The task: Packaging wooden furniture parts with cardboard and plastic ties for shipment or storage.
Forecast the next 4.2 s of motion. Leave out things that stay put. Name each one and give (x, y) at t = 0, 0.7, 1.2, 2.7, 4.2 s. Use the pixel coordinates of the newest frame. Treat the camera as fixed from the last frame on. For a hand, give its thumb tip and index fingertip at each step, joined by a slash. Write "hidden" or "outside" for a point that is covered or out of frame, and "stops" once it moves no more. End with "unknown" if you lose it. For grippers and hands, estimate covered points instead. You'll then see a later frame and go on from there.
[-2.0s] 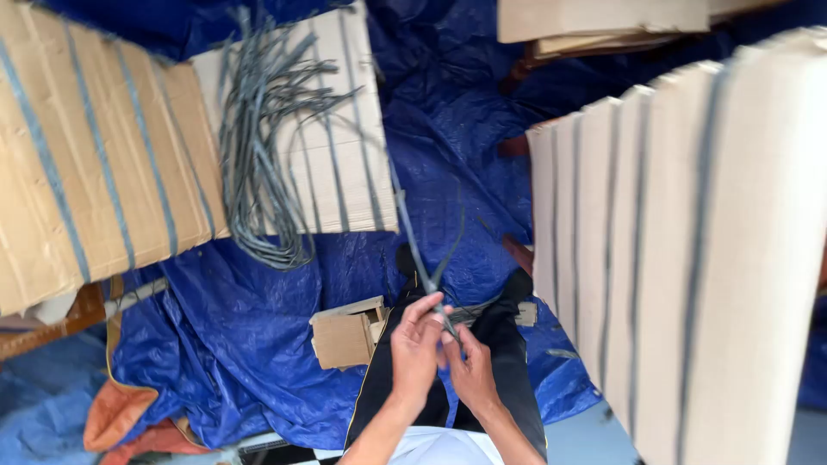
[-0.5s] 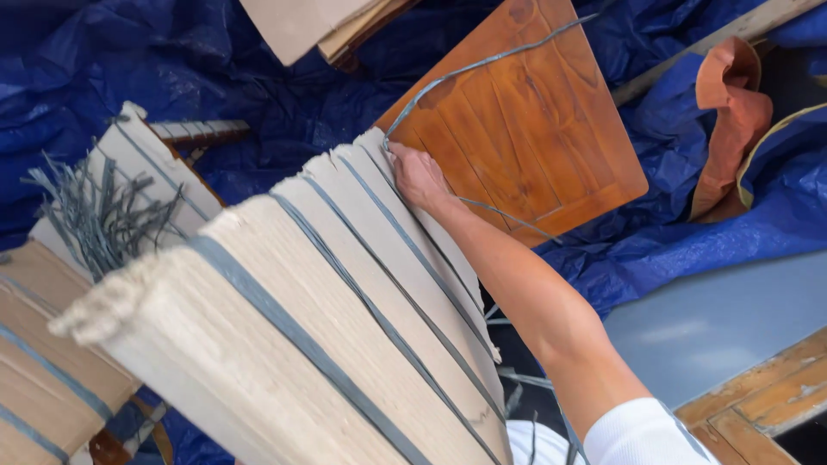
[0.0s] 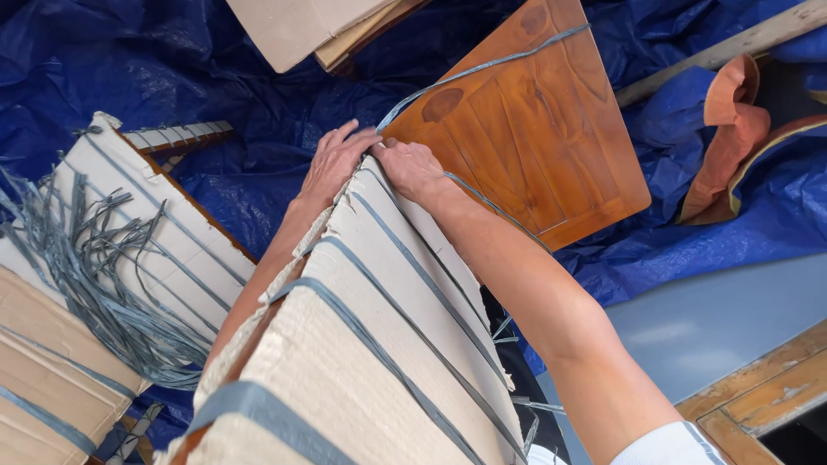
grey plastic tie strand: (390, 119) (376, 139) (430, 206) (469, 304) (509, 343)
left hand: (370, 162)/(380, 134) (358, 167)/(353, 170) (393, 228)/(383, 227) (488, 335)/(490, 337) (507, 370)/(508, 363)
right hand: (388, 162)/(374, 148) (409, 183)/(410, 193) (470, 248)/(470, 252) (585, 451)/(598, 432) (542, 389)/(532, 386)

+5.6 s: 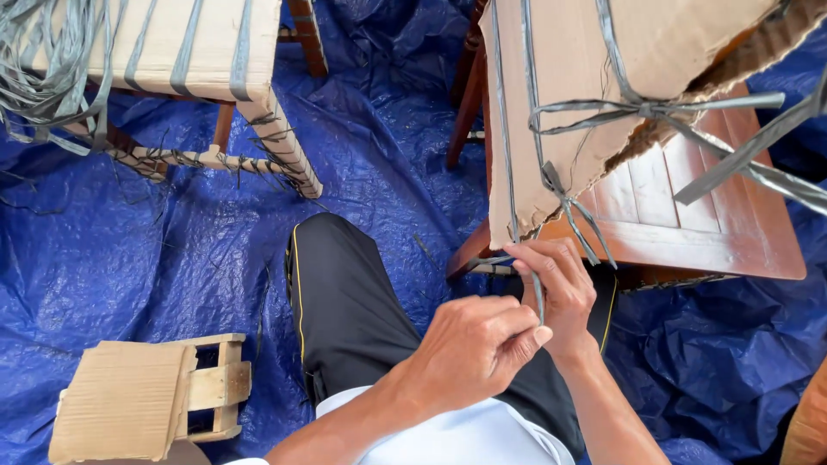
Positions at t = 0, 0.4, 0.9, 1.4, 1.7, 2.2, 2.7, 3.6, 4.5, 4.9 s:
grey plastic tie strand: (519, 243) (531, 242) (521, 255) (522, 268) (518, 231) (514, 231) (518, 243) (521, 243) (524, 230) (519, 227)
left hand: (542, 332)/(522, 336) (521, 253)/(543, 234) (526, 257)/(526, 258) (464, 258)/(469, 260) (414, 184)/(416, 185) (499, 215)/(509, 209) (522, 267)/(522, 255) (512, 233)/(545, 213) (526, 231)/(521, 230) (469, 202)/(467, 199)
right hand: (517, 259)/(514, 246) (537, 262)/(535, 248) (531, 261)/(547, 264) (539, 274)/(556, 275) (575, 249)/(576, 249) (560, 249)/(553, 242) (544, 229)/(547, 222) (536, 252)/(529, 237) (536, 241)/(548, 242) (549, 254)/(569, 243)

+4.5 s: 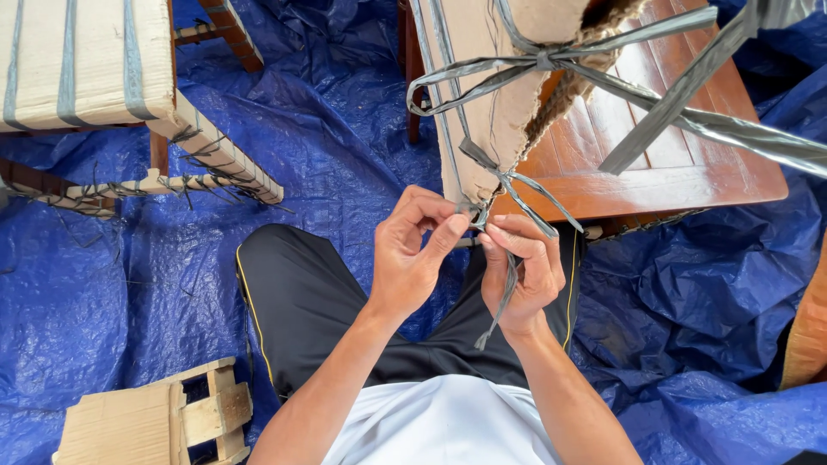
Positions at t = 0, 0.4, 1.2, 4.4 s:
grey plastic tie strand: (476, 216) (474, 210) (517, 202) (517, 202)
left hand: (468, 224)/(465, 223) (404, 203)/(404, 198) (274, 249)/(257, 263) outside
right hand: (484, 231)/(494, 230) (506, 236)/(524, 221) (569, 293)/(576, 281) (535, 341)/(526, 345)

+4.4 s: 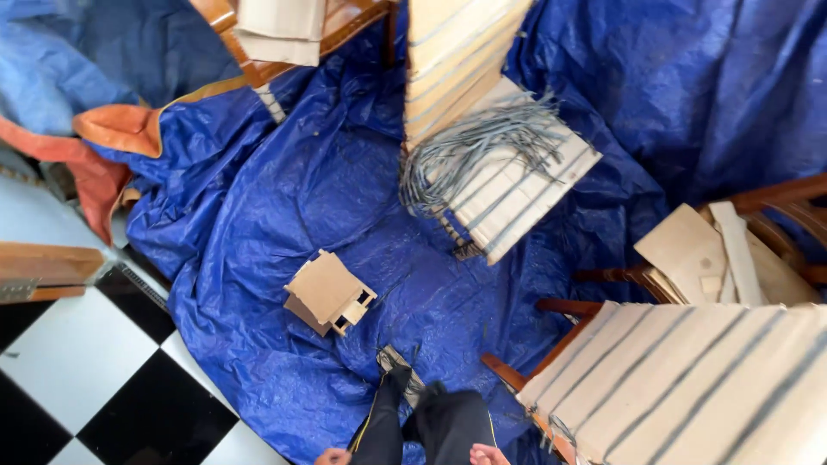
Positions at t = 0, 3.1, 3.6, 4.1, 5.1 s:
left hand: (360, 439)/(351, 441) (327, 110)/(325, 112) (334, 84)/(319, 104) (355, 103)/(340, 87) (359, 98)/(343, 89)

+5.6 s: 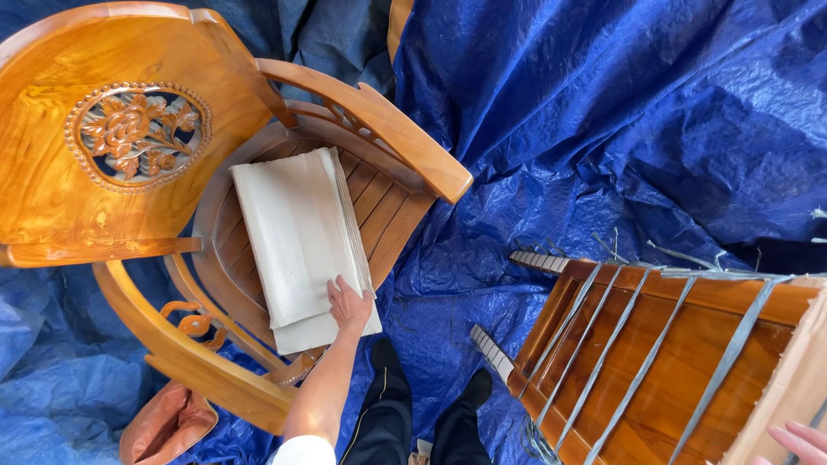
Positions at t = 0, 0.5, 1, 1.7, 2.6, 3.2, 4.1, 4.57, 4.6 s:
large folded corrugated cardboard sheet: (297, 236) (311, 243) (295, 306) outside hidden hidden hidden hidden hidden
left hand: (369, 291)/(341, 272) (345, 288)/(332, 280) (190, 329)/(212, 328) outside outside outside outside outside outside

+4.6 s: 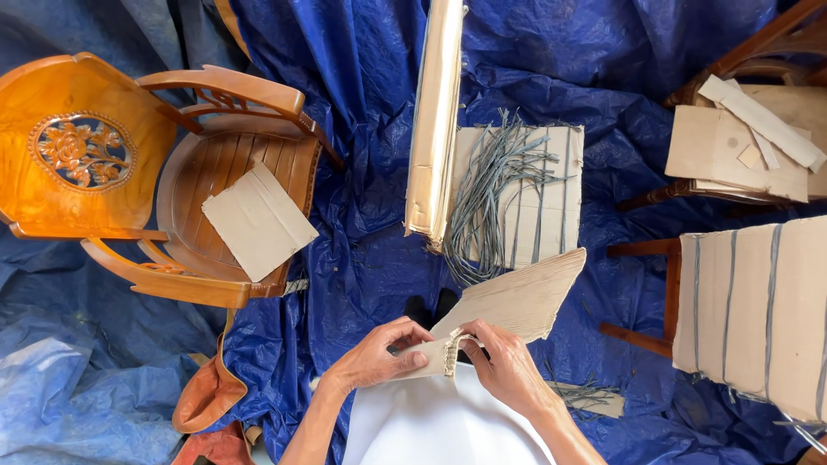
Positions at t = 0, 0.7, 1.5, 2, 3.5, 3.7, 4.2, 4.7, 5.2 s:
large folded corrugated cardboard sheet: (472, 329) (437, 333) (406, 322) (431, 327) (538, 327) (540, 332) (528, 320) (520, 317) (519, 320)
left hand: (429, 358)/(429, 347) (413, 350)/(407, 336) (409, 355)/(416, 343) (439, 344)/(447, 331) (589, 337)/(605, 325) (593, 339)/(607, 328) (580, 327)/(598, 316) (560, 331)/(574, 320) (559, 330)/(575, 318)
right hand: (462, 341)/(464, 333) (474, 327)/(471, 320) (484, 349)/(480, 337) (538, 374)/(539, 371) (608, 403)/(608, 402) (609, 405)/(608, 403) (591, 410)/(590, 407) (589, 391)/(588, 389) (584, 399)/(581, 397)

